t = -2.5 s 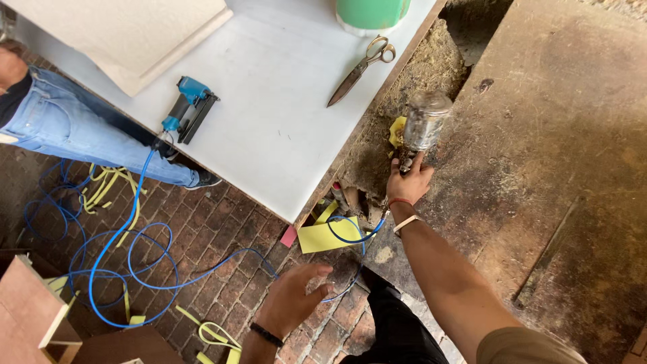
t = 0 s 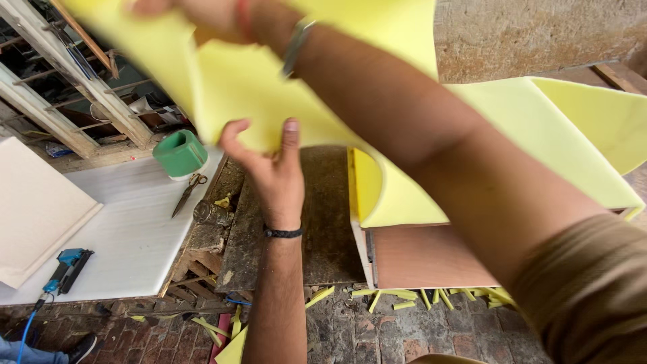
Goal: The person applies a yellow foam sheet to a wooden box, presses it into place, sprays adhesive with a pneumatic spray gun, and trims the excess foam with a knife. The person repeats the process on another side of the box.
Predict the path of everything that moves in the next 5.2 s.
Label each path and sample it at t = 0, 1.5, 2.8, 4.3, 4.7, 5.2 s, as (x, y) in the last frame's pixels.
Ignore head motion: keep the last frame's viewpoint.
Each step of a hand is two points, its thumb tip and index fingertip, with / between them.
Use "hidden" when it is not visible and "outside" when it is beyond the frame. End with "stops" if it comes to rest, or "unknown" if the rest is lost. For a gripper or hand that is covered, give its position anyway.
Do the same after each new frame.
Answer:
large yellow foam sheet: (334, 91) (360, 155) (348, 180) (432, 141) (481, 117) (492, 131)
open plywood box: (430, 248) (430, 248) (430, 248) (503, 222) (548, 215) (537, 206)
left hand: (288, 132)/(255, 125) (421, 176)/(423, 157) (381, 204)/(375, 172) (446, 132)/(421, 99) (452, 134)/(437, 110) (374, 180)/(382, 197)
right hand: outside/(120, 9) (339, 208)/(331, 188) (376, 185)/(380, 162) outside outside outside/(646, 158)

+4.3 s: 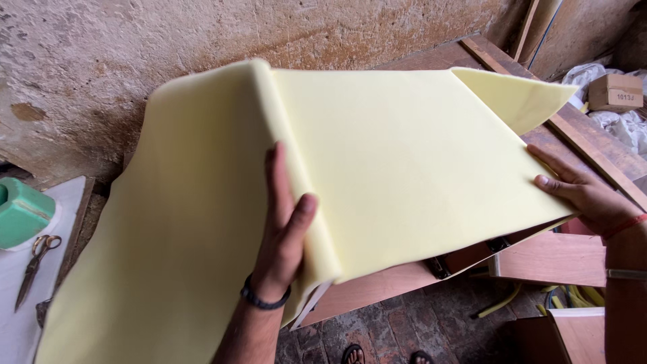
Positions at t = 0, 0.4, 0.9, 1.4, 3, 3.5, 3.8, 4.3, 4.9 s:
large yellow foam sheet: (313, 172) (363, 125) (375, 138) (292, 165) (365, 106) outside outside (532, 83) (434, 89)
open plywood box: (394, 273) (426, 232) (412, 225) (345, 251) (376, 178) stops
left hand: (309, 199)/(279, 142) (332, 161)/(313, 131) (266, 213)/(282, 224) (180, 211)/(175, 225) outside outside outside (536, 230)/(535, 210) (355, 307)/(349, 287)
right hand: (535, 180)/(528, 151) (557, 158)/(538, 143) (507, 133)/(501, 143) (418, 182)/(401, 190) (449, 151)/(422, 101) (618, 43)/(515, 20) outside/(616, 10) (630, 165)/(588, 139) (396, 310)/(373, 304)

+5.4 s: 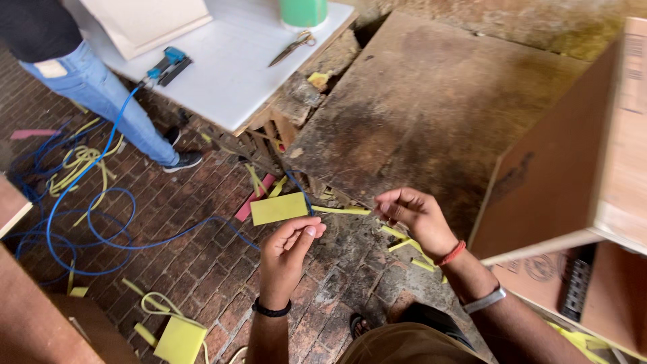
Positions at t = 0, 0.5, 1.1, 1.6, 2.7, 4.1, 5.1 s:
metal pneumatic spray gun: (302, 96) (302, 96) (320, 78) (310, 48) outside hidden hidden
blue air hose: (305, 200) (305, 200) (305, 200) (227, 126) (514, 340) outside outside
left hand: (312, 228)/(318, 218) (260, 163)/(263, 157) (259, 133)/(262, 133) (302, 143)/(301, 148) (411, 239)/(408, 240) (485, 238)/(485, 233) (431, 270)/(448, 256)
right hand: (386, 206)/(379, 201) (310, 122)/(322, 105) (309, 95)/(326, 75) (299, 80)/(325, 55) outside unknown

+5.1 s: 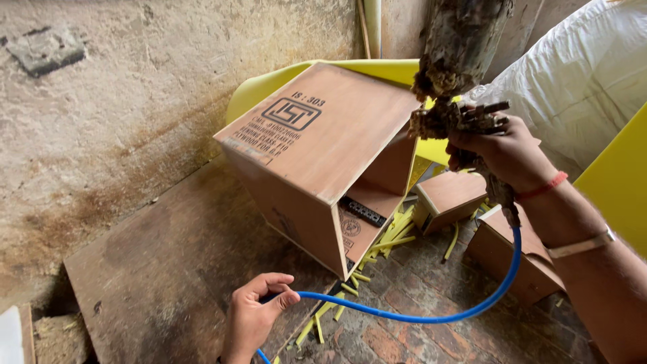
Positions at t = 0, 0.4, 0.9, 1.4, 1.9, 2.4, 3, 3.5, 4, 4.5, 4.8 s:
metal pneumatic spray gun: (457, 91) (352, 131) (369, 91) (354, 57) (428, 61) (430, 21) (423, 44) (367, 49) (417, 55) (418, 78) (473, 42)
blue air hose: (445, 320) (408, 342) (406, 288) (380, 265) (427, 280) (398, 236) (410, 258) (386, 264) (408, 265) (435, 301) (446, 272)
left hand: (297, 294)/(291, 279) (257, 313)/(255, 299) (271, 286)/(264, 278) (265, 275)/(259, 268) (303, 252)/(296, 246) (298, 252)/(291, 248) (303, 260)/(297, 253) (279, 272)/(273, 262) (302, 268)/(295, 257) (316, 263)/(312, 250) (339, 256)/(334, 246)
right hand: (458, 134)/(455, 134) (388, 162)/(387, 159) (394, 134)/(389, 123) (367, 100)/(365, 89) (433, 109)/(430, 102) (419, 68)/(419, 60) (423, 97)/(423, 92) (375, 94)/(374, 90) (415, 101)/(415, 98) (423, 130)/(418, 126) (462, 93)/(459, 74)

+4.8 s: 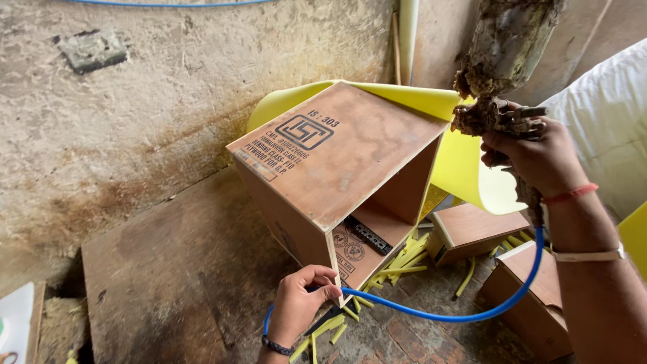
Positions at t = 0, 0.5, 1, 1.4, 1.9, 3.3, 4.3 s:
metal pneumatic spray gun: (497, 86) (495, 66) (323, 133) (153, 250) (71, 357) outside outside
blue air hose: (455, 318) (431, 302) (369, 336) outside outside stops
left hand: (337, 288)/(333, 275) (324, 290)/(319, 280) outside outside outside outside (452, 256)/(475, 282)
right hand: (487, 132)/(485, 112) (479, 114)/(478, 96) (335, 171)/(329, 161) (166, 281)/(173, 264) outside/(90, 363) outside (487, 288)/(449, 259)

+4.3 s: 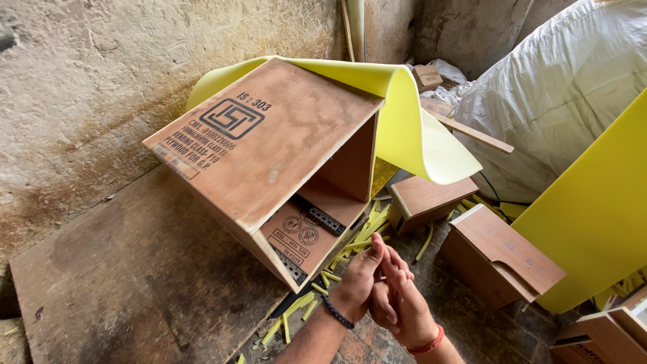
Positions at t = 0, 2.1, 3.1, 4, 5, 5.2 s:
large yellow foam sheet: (409, 121) (143, 54) (188, 176) (194, 174) (234, 148) (236, 141)
left hand: (374, 239)/(396, 262) (104, 3)/outside (141, 215)/(116, 215) (151, 212)/(113, 215) (178, 219)/(144, 225) (177, 219)/(141, 223)

